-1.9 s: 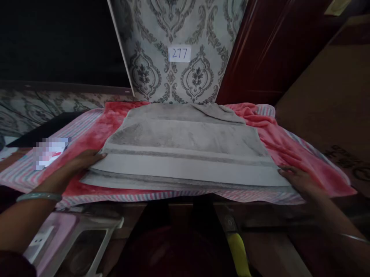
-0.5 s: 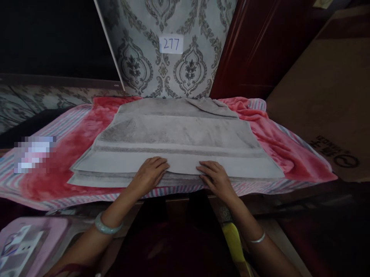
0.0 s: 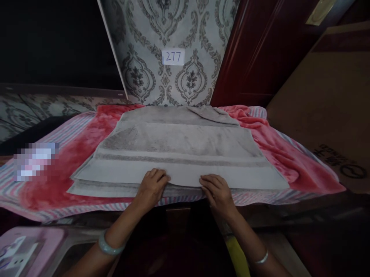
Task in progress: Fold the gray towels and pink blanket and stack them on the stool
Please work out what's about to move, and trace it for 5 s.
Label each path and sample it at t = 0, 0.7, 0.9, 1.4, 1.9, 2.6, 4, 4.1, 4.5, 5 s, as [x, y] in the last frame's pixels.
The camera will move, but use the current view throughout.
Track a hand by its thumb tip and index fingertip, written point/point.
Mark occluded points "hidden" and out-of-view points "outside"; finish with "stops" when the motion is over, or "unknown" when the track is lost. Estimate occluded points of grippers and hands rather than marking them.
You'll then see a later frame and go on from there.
left hand: [164, 181]/[170, 180] [140, 181]/[145, 171] [138, 181]/[135, 166] [114, 180]/[112, 169] [111, 183]/[111, 169] [112, 186]/[111, 170] [115, 173]/[114, 166] [133, 173]/[135, 166] [165, 185]/[170, 173] [204, 167]/[211, 158]
right hand: [205, 187]/[198, 183] [177, 185]/[166, 173] [171, 180]/[163, 175] [137, 182]/[127, 173] [131, 133]/[126, 134] [122, 127]/[124, 129] [195, 172]/[190, 162] [201, 174]/[197, 164] [209, 179]/[205, 168] [246, 175]/[245, 164]

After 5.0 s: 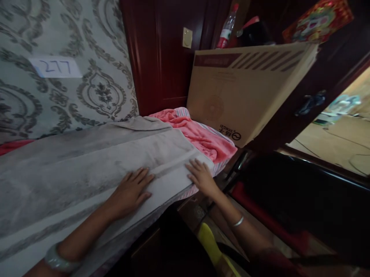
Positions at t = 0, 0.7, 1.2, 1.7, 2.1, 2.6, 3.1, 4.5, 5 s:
gray towel with striped border: [107, 175] [111, 170] [111, 169] [116, 167] [119, 167] [122, 163] [132, 164] [119, 179] [114, 184]
left hand: [149, 191]/[154, 176] [150, 191]/[155, 175] [150, 191]/[154, 175] [149, 191]/[153, 176] [148, 191]/[153, 177] [167, 132]/[165, 136] [173, 122]/[171, 126] [78, 212]/[77, 194] [49, 250]/[44, 228]
right hand: [189, 175]/[185, 165] [212, 161]/[216, 163] [207, 159]/[213, 164] [209, 160]/[212, 165] [208, 163]/[214, 169] [211, 162]/[213, 169] [213, 157]/[216, 158] [205, 152]/[206, 154] [200, 153]/[204, 155]

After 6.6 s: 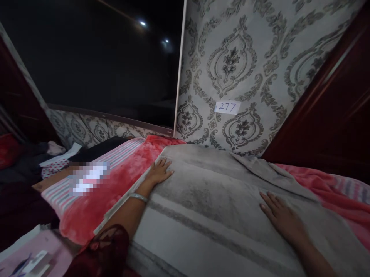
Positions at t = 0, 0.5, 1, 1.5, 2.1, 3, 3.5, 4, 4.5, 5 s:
left hand: [172, 171]/[170, 162] [172, 170]/[168, 160] [176, 171]/[174, 163] [202, 251]/[218, 232] [187, 219]/[185, 193] [162, 222]/[164, 200] [161, 224]/[164, 202] [161, 219]/[163, 201] [163, 214]/[161, 198] [245, 272]/[266, 256]

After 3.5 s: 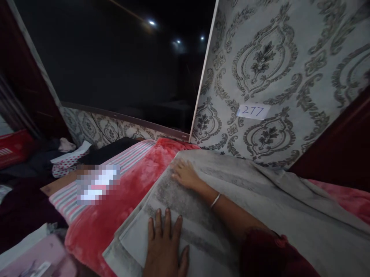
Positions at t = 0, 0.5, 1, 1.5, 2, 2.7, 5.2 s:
gray towel with striped border: [240, 223] [240, 223] [240, 223] [240, 223] [240, 223] [240, 223] [252, 238]
left hand: [178, 243]/[182, 217] [177, 238]/[179, 216] [180, 232]/[177, 211] outside outside outside [132, 218]/[131, 220]
right hand: [172, 175]/[170, 166] [175, 177]/[173, 168] [222, 190]/[219, 178] [286, 228]/[274, 208] [328, 231]/[319, 214] outside unknown

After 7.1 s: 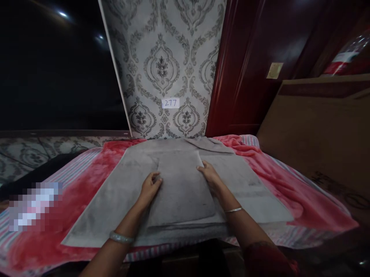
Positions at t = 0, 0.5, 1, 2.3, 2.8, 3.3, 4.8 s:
gray towel with striped border: [182, 186] [187, 189] [189, 188] [164, 175] [160, 190] stops
right hand: [197, 169]/[193, 163] [207, 175]/[203, 166] [209, 171]/[208, 161] [177, 140]/[178, 136] [165, 165]/[165, 157] [163, 159]/[165, 152] [154, 168]/[154, 161]

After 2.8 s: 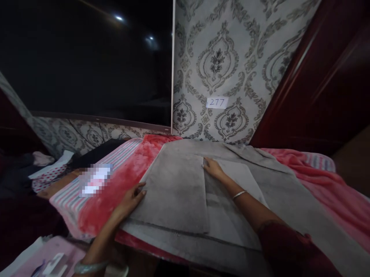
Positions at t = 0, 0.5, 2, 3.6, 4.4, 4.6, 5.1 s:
gray towel with striped border: [199, 194] [200, 192] [200, 195] [203, 190] [188, 186] [189, 187] [186, 187]
left hand: [147, 191]/[146, 185] [147, 190]/[146, 182] [202, 218]/[207, 197] [202, 182]/[203, 171] [177, 166]/[178, 165] [176, 167]/[178, 161] [170, 177]/[169, 164]
right hand: [202, 166]/[201, 158] [199, 160]/[202, 152] [190, 167]/[190, 160] [267, 198]/[257, 195] unknown

